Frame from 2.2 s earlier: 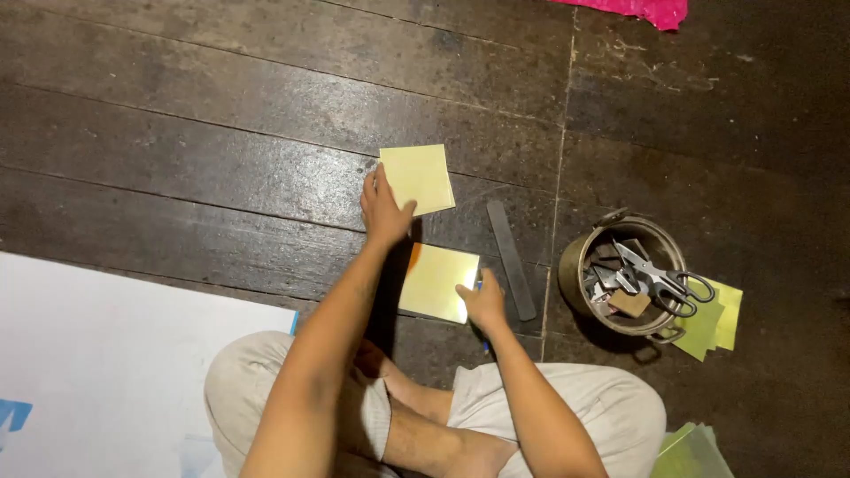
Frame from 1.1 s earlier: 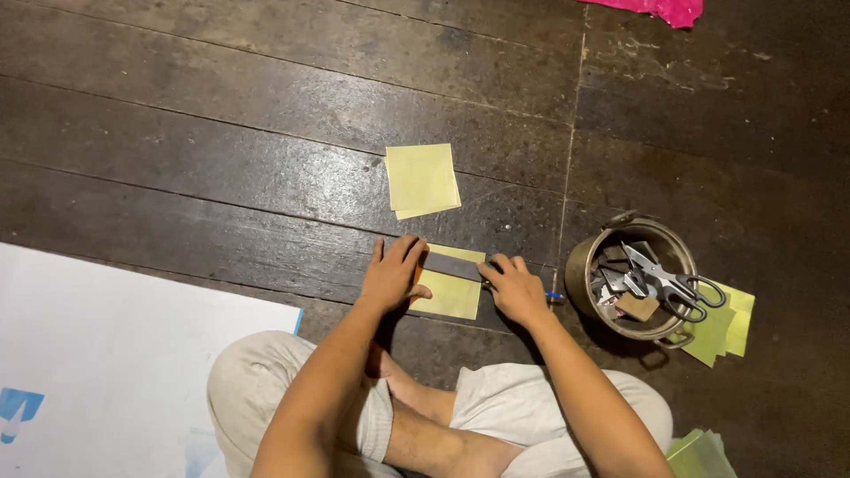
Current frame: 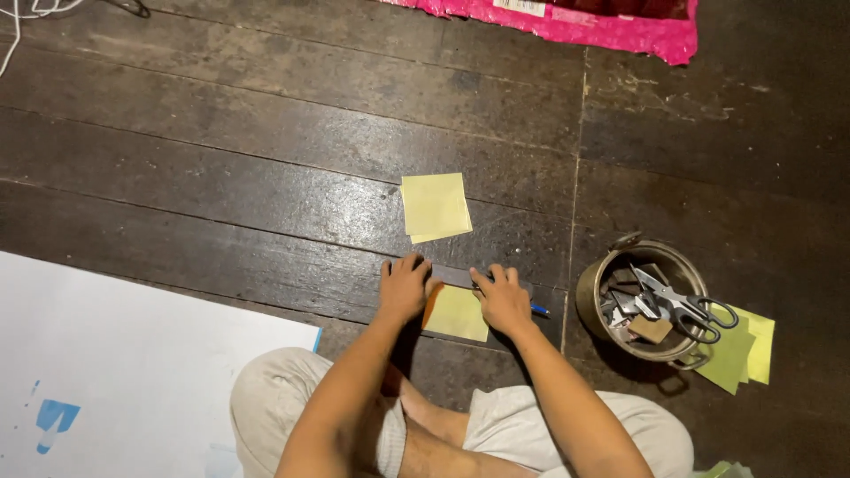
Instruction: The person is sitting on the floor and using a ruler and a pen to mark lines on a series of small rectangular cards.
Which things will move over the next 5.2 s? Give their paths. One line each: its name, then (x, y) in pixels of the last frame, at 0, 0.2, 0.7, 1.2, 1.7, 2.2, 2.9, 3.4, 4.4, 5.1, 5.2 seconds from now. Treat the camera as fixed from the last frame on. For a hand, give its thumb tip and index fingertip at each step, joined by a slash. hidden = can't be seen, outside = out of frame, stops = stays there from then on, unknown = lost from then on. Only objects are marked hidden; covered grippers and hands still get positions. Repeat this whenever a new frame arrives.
dark metal ruler: (456, 278) (456, 275) (463, 276) (475, 283) (475, 282) (484, 291) (521, 314) (532, 274) (508, 274) (464, 285) (463, 280)
blue pen: (523, 304) (524, 301) (502, 282) (475, 300) (483, 298) (538, 306) (569, 345) (570, 331) (544, 319) (535, 307) (531, 305)
yellow-green square card: (458, 307) (458, 307) (458, 307) (458, 307) (458, 307) (458, 307) (458, 302) (430, 290) (465, 303) stops
left hand: (439, 279)/(428, 265) (433, 270)/(426, 264) (433, 270)/(425, 262) (433, 273)/(423, 267) (433, 273)/(423, 266) (442, 303)/(433, 274) (442, 336)/(440, 281) (458, 330)/(442, 280) (453, 341)/(458, 306) stops
right hand: (476, 292)/(475, 276) (473, 288)/(472, 273) (490, 282)/(496, 271) (456, 302)/(469, 303) (465, 296)/(474, 300) (542, 304)/(532, 289) (572, 352)/(571, 323) (553, 326)/(565, 301) (531, 314)/(537, 286) (493, 301)/(485, 284) (488, 298)/(483, 281)

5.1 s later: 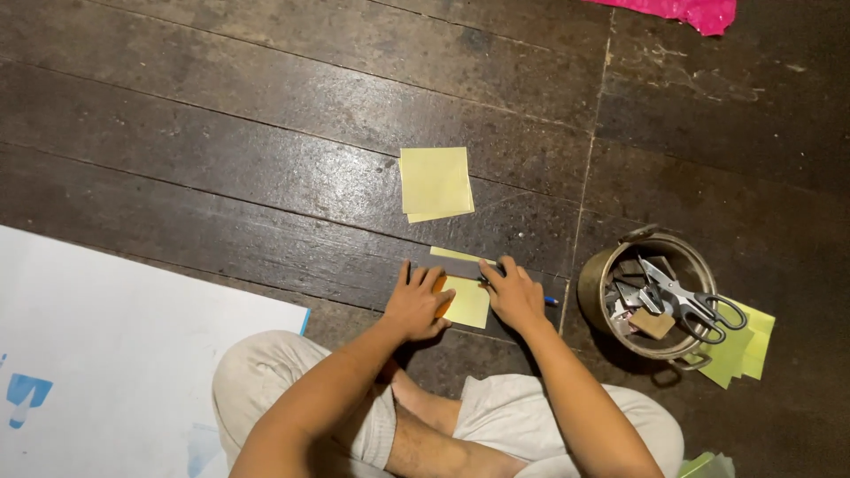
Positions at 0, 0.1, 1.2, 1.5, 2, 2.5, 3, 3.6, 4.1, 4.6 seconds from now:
dark metal ruler: (460, 268) (459, 263) (470, 265) (471, 267) (473, 263) (484, 262) (538, 255) (551, 250) (516, 255) (458, 268)
blue pen: (531, 296) (528, 294) (470, 284) (455, 282) (516, 295) (517, 286) (566, 295) (565, 298) (550, 298) (537, 297)
yellow-green square card: (457, 288) (456, 290) (454, 284) (454, 284) (454, 284) (454, 284) (454, 284) (461, 311) (456, 282) (456, 287)
left hand: (449, 325)/(451, 293) (449, 326)/(451, 293) (438, 256)/(429, 241) (437, 256)/(429, 242) (440, 254)/(431, 239) (458, 255)/(461, 247) (434, 237)/(426, 199) (467, 329)/(472, 284) (468, 290)/(447, 251) (458, 292)/(428, 247)
right hand: (488, 287)/(482, 269) (484, 283)/(479, 265) (459, 282)/(469, 284) (442, 279)/(451, 284) (506, 292)/(510, 291) (524, 293)/(516, 265) (543, 300)/(564, 280) (541, 296)/(558, 282) (519, 298)/(534, 270) (485, 286)/(481, 266)

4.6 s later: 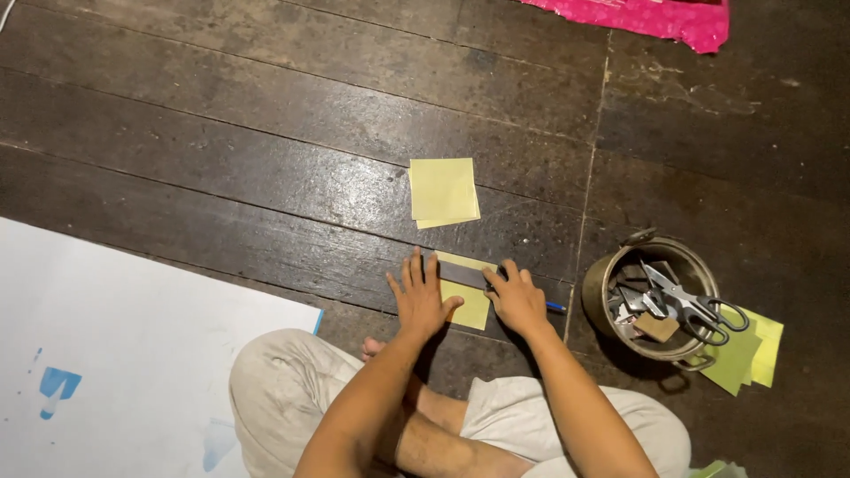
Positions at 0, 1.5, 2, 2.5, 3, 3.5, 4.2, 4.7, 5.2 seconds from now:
dark metal ruler: (464, 276) (465, 274) (469, 273) (467, 267) (482, 291) (551, 253) (533, 262) (518, 262) (485, 288)
blue pen: (542, 304) (452, 289) (488, 294) (549, 298) (564, 323) (565, 307) hidden hidden (557, 327)
yellow-green square card: (460, 291) (441, 294) (441, 294) (441, 294) (441, 294) (451, 299) (450, 282) (457, 294) (449, 286)
left hand: (463, 299)/(433, 255) (420, 260)/(414, 245) (423, 258)/(416, 245) (436, 278)/(438, 241) (459, 299)/(461, 284) (448, 327)/(457, 294) (447, 308)/(469, 269) (461, 327)/(460, 275) (453, 315)/(427, 272)
right hand: (490, 294)/(486, 274) (443, 290)/(451, 290) (478, 295)/(487, 296) (547, 289)/(544, 280) (513, 305)/(513, 290) (544, 300)/(563, 285) (524, 304)/(546, 289) (519, 303)/(536, 284) (508, 308)/(508, 286)

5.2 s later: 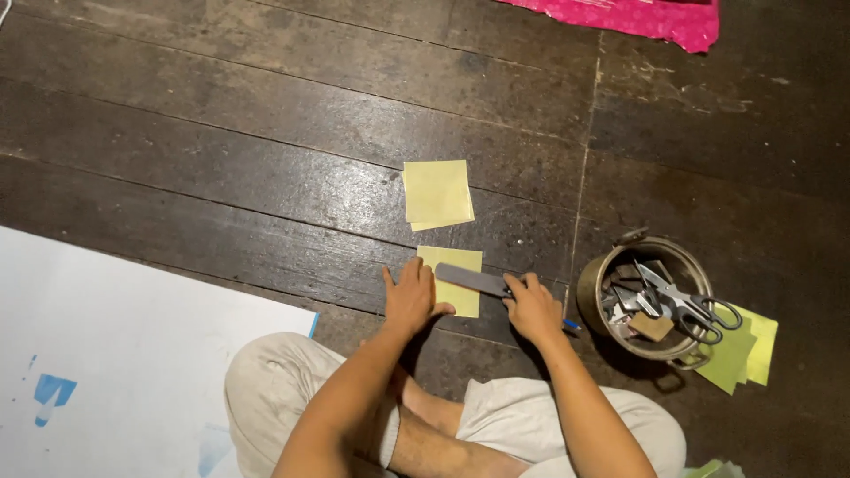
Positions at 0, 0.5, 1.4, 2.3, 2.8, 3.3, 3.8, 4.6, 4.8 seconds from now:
dark metal ruler: (485, 283) (503, 280) (453, 272) (452, 274) (454, 269) (449, 264) (462, 272) stops
blue pen: (558, 320) (574, 333) (529, 298) (527, 294) (530, 287) (527, 281) (475, 290) (498, 295) (539, 306)
left hand: (453, 310)/(427, 268) (448, 327)/(434, 278) (450, 318)/(425, 271) (452, 319)/(428, 263) (455, 318)/(431, 260) (428, 254)/(420, 246) (422, 254)/(416, 249) stops
right hand: (508, 302)/(508, 280) (522, 299)/(529, 279) (477, 287)/(475, 272) (469, 292)/(466, 274) (471, 283)/(470, 268) (472, 278)/(469, 262) (460, 287)/(463, 292) (488, 290)/(491, 290) (531, 298)/(534, 300)

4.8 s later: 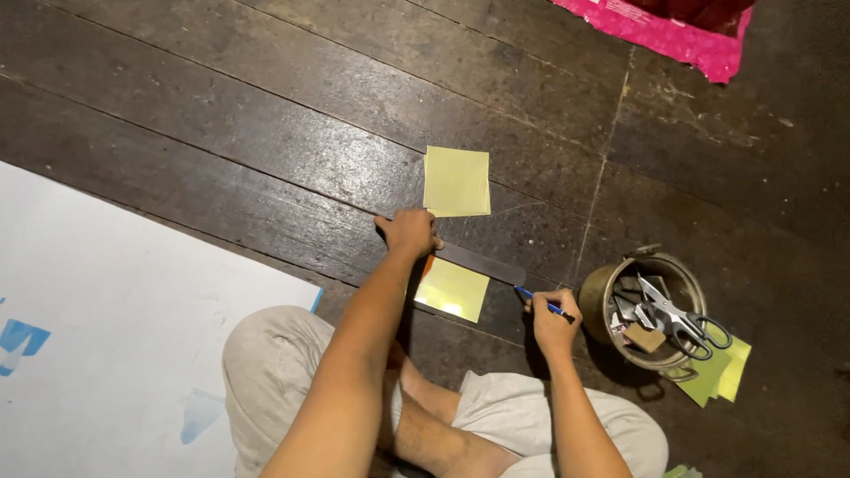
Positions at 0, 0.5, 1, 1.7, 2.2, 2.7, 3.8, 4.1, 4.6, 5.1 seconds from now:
dark metal ruler: (474, 262) (460, 248) (539, 255) (541, 269) (562, 300) (562, 300) (548, 280) (537, 290) (509, 297) (507, 301)
blue pen: (545, 304) (530, 283) (541, 291) (520, 303) (767, 466) hidden (549, 311) (553, 320) (534, 323) (536, 334)
yellow-green square card: (454, 283) (454, 283) (454, 266) (468, 270) (709, 381) outside stops
yellow-green square card: (457, 179) (457, 179) (457, 179) (457, 179) (469, 180) (464, 193) (459, 282) (459, 288) (455, 289) (452, 286)
left hand: (433, 239)/(432, 232) (441, 236)/(433, 220) (465, 284)/(448, 225) (461, 255)/(453, 223) (474, 212)/(461, 178) (468, 209)/(455, 154) (449, 272)/(451, 252) (461, 325)/(469, 276) (451, 318)/(465, 279) (442, 310)/(456, 270)
right hand: (538, 296)/(541, 298) (486, 273)/(488, 252) (531, 288)/(547, 289) (497, 304)/(515, 292) (733, 447)/(757, 429) outside (537, 317)/(561, 298) (535, 323)/(549, 308) (522, 329)/(529, 303) (524, 337)/(527, 312)

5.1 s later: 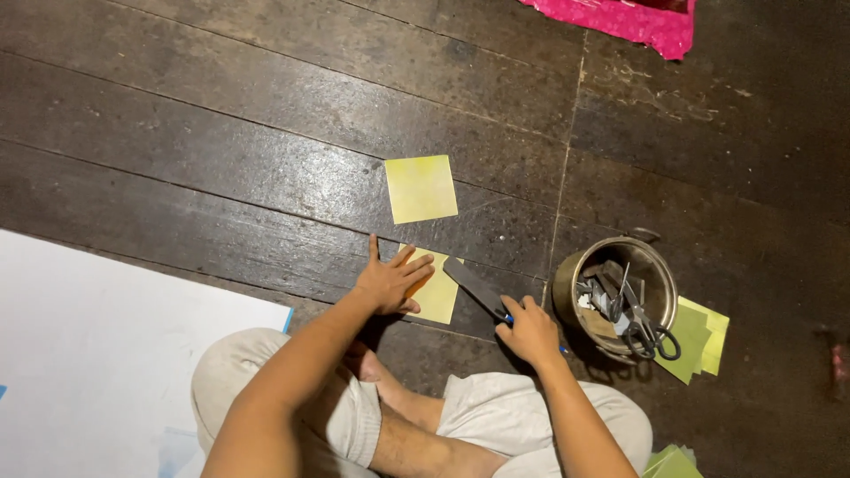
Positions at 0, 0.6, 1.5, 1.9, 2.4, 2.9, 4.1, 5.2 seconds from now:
dark metal ruler: (483, 293) (437, 263) (432, 257) (432, 256) (436, 261) (443, 262) (434, 259) (515, 266)
blue pen: (515, 323) (511, 298) (498, 289) (501, 290) (463, 276) (431, 276) (449, 275) (537, 290)
left hand: (420, 309)/(431, 268) (425, 308)/(404, 240) (425, 303)/(407, 245) (403, 247)/(399, 237) (403, 247)/(394, 234) (402, 247)/(394, 236) (396, 242)/(390, 235) (412, 230)/(404, 199)
right hand: (504, 328)/(505, 303) (472, 289)/(464, 264) (456, 278)/(454, 255) (455, 279)/(451, 253) (457, 272)/(455, 278) (422, 275)/(430, 277) (439, 274)/(444, 274) (520, 289)/(537, 276)

